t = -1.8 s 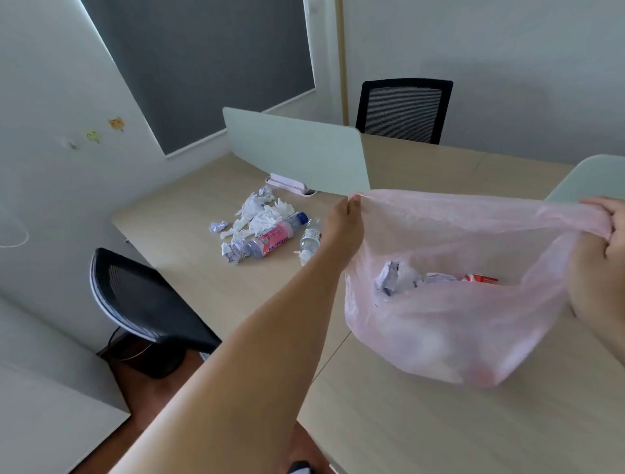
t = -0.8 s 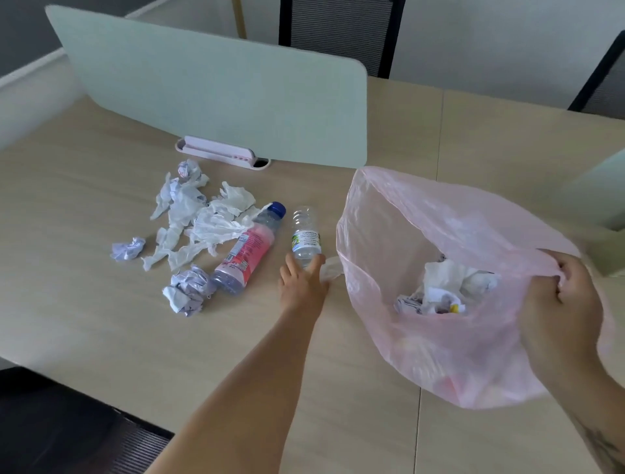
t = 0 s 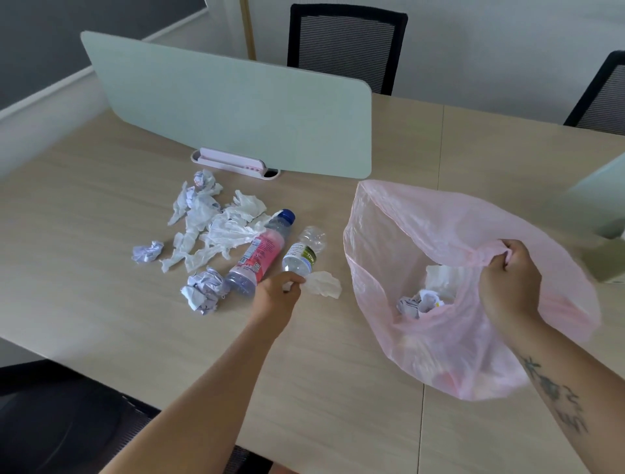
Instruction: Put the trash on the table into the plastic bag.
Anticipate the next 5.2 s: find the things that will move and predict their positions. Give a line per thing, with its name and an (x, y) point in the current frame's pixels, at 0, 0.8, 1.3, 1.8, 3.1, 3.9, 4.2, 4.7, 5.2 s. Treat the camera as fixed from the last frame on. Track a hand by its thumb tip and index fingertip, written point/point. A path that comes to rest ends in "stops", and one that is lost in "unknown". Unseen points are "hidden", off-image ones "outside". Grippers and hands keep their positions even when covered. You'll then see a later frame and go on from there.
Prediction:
pink plastic bag: (459, 291) (465, 282) (477, 295) (457, 277) (366, 246) (385, 238) (387, 239) (393, 236) (403, 227)
small clear plastic bottle: (302, 255) (425, 225) hidden hidden (331, 211) hidden hidden hidden hidden
pink-label bottle with blue cap: (261, 253) (261, 253) (261, 253) (261, 253) (248, 228) (376, 195) (366, 215) (386, 214) (391, 208)
small white tissue: (320, 284) (450, 255) hidden hidden hidden hidden hidden hidden hidden
left hand: (294, 287)/(305, 284) (417, 244)/(434, 235) (395, 241)/(364, 258) (351, 213)/(362, 215) (247, 258)/(226, 234) (352, 222)/(345, 186) (324, 211)/(323, 201) (372, 225)/(369, 213) (372, 211)/(405, 195)
right hand: (506, 258)/(497, 243) (544, 241)/(532, 225) (520, 256)/(518, 269) (588, 236)/(565, 226) (452, 195)/(441, 213) (491, 170)/(474, 182) (490, 180)/(471, 192) (501, 179)/(490, 191) (522, 183)/(507, 192)

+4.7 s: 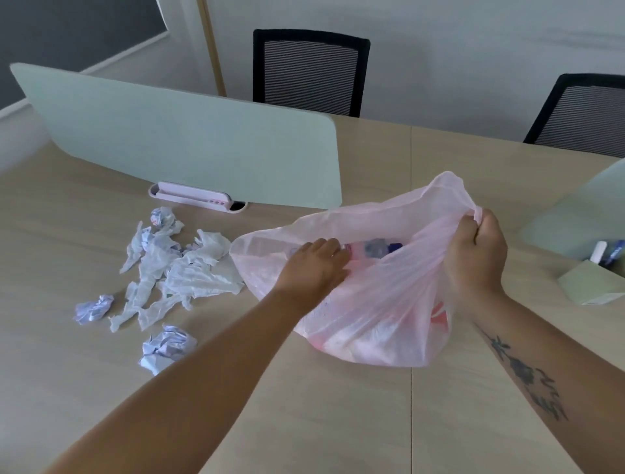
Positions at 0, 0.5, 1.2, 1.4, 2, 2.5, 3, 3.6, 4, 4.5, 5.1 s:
pink plastic bag: (366, 283) (377, 273) (344, 271) (342, 270) (346, 271) (351, 279) (391, 293) (443, 308) (443, 318) (399, 308) (364, 298)
pink-label bottle with blue cap: (359, 250) (365, 239) (339, 254) stops
large crumpled paper ball with tissue: (167, 349) (167, 349) (167, 349) (172, 328) (182, 279) (239, 196) (384, 258) (427, 285) (386, 310) stops
left hand: (345, 269)/(340, 255) (344, 248)/(377, 229) (203, 347)/(156, 304) (212, 317)/(176, 265) (212, 302)/(190, 300) (242, 203)/(234, 203) (402, 275)/(390, 261) (428, 302)/(425, 278) (397, 309)/(375, 266) (313, 273)/(315, 268) (275, 271)/(265, 277)
right hand: (474, 222)/(464, 235) (496, 226)/(481, 235) (364, 267)/(352, 244) (353, 266)/(342, 249) (402, 235)/(389, 234) (453, 229)/(436, 230) (480, 257)/(473, 253) (534, 229)/(517, 224) (534, 236)/(517, 229) (483, 232)/(463, 227) (403, 227)/(390, 233)

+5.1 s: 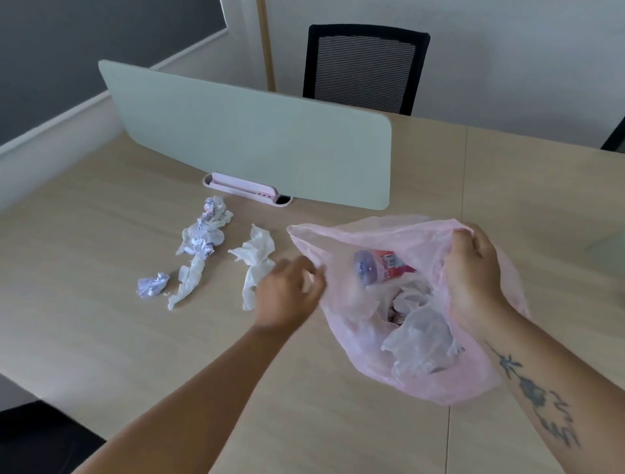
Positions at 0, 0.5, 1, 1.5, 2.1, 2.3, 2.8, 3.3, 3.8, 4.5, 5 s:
pink plastic bag: (410, 305) (394, 299) (409, 292) (380, 290) (354, 282) (358, 282) (377, 283) (386, 289) (370, 288) (379, 311) (353, 308)
white tissue: (255, 260) (258, 264) (408, 254) (371, 250) hidden hidden hidden hidden hidden hidden hidden
crumpled paper with long tissue strip: (199, 244) (199, 244) (199, 244) (199, 244) (199, 244) (200, 237) (272, 227) (377, 262) (340, 287) stops
small crumpled paper ball: (152, 284) (152, 284) (152, 284) (152, 284) (152, 284) (152, 284) (152, 284) (152, 284) (152, 284) (265, 292) (220, 307)
left hand: (322, 269)/(311, 273) (266, 275)/(253, 269) (429, 289)/(421, 272) (308, 252)/(281, 260) (237, 246)/(206, 214) (236, 261)/(215, 231) (282, 232)/(271, 226) (369, 266)/(382, 247) (203, 277)/(174, 254) (273, 290)/(278, 290) (248, 268)/(241, 253)
right hand: (460, 235)/(445, 241) (440, 230)/(421, 234) (485, 209)/(465, 212) (395, 212)/(380, 212) (371, 217)/(365, 213) (377, 225)/(372, 221) (396, 225)/(389, 219) (430, 222)/(420, 219) (382, 232)/(367, 224) (379, 256)/(364, 243) (367, 248)/(353, 239)

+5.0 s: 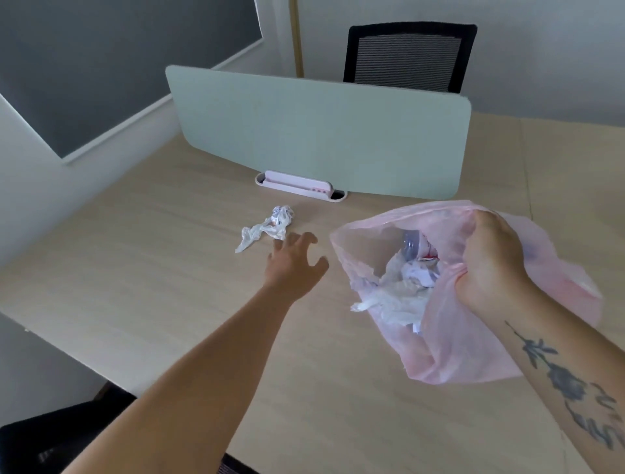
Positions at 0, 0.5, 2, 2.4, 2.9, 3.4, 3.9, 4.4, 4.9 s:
pink plastic bag: (459, 291) (409, 285) (454, 299) (459, 302) (450, 298) (467, 305) (456, 289) (353, 221) (319, 269)
small crumpled paper ball: (319, 291) (273, 308) (273, 308) (273, 308) (330, 294) hidden hidden hidden hidden
left hand: (324, 258)/(314, 243) (297, 239)/(288, 211) (388, 284)/(374, 293) (388, 286)/(384, 287) (341, 298)/(339, 287) (361, 273)/(330, 259) (327, 192)/(342, 200) (244, 77)/(257, 89) (198, 196)/(210, 188)
right hand: (470, 227)/(456, 218) (435, 227)/(424, 219) (601, 300)/(572, 277) outside/(603, 290) (606, 312)/(582, 294) outside/(608, 294) outside (621, 180)/(583, 171) (475, 232)/(452, 223)

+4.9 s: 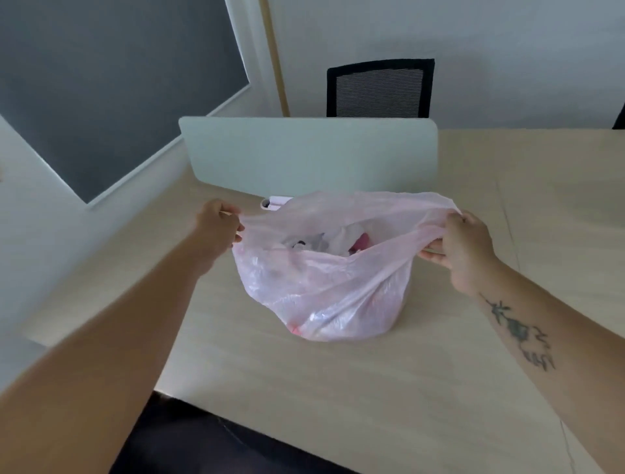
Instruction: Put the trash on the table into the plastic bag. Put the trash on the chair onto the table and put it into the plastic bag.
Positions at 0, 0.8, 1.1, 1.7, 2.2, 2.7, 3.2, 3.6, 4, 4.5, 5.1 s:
black mesh office chair: (210, 445) outside outside outside outside stops
bunch of white and yellowish crumpled paper: hidden outside outside outside outside outside outside outside (283, 423) (394, 378) (380, 392)
crumpled printed paper with white tissue: hidden hidden outside outside outside outside outside outside (331, 409) (453, 372) (456, 369)
left hand: (230, 217)/(239, 211) outside outside outside outside outside outside outside (266, 470)/(259, 419) (391, 413)/(381, 355) outside
right hand: (452, 221)/(434, 218) outside outside outside outside outside outside outside (363, 462)/(333, 416) (466, 405)/(446, 359) outside

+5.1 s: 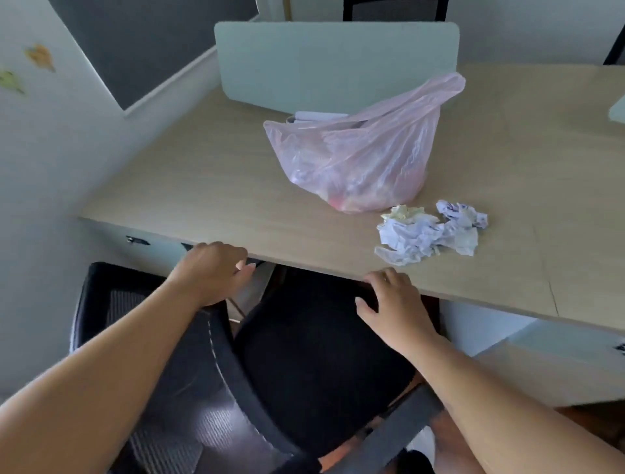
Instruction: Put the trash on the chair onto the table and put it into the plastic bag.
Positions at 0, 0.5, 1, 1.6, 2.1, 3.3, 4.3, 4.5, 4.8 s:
pink plastic bag: (359, 156) (359, 156) (359, 156) (359, 156) (359, 156) (371, 157) (364, 170) (359, 172) (359, 169)
black mesh office chair: (190, 381) (188, 383) (260, 349) (313, 305) (387, 321) stops
bunch of white and yellowish crumpled paper: (408, 236) (408, 236) (408, 236) (408, 236) (398, 231) (324, 103) (369, 118) stops
crumpled printed paper with white tissue: (463, 225) (463, 225) (463, 225) (463, 225) (463, 225) (463, 225) (463, 225) (457, 221) (446, 218)
left hand: (250, 264)/(240, 269) (139, 342)/(139, 342) (210, 300)/(201, 325) (295, 249)/(289, 269) (315, 117)/(303, 105) (325, 44)/(325, 63) (376, 75)/(370, 98) (378, 88)/(372, 108) (369, 77)/(365, 99)
right hand: (357, 299)/(367, 280) outside/(131, 471) (283, 437)/(296, 409) (374, 310)/(381, 287) (381, 246)/(403, 210) (318, 114)/(328, 83) (426, 219)/(463, 190) (423, 233)/(451, 217) (444, 228)/(448, 227)

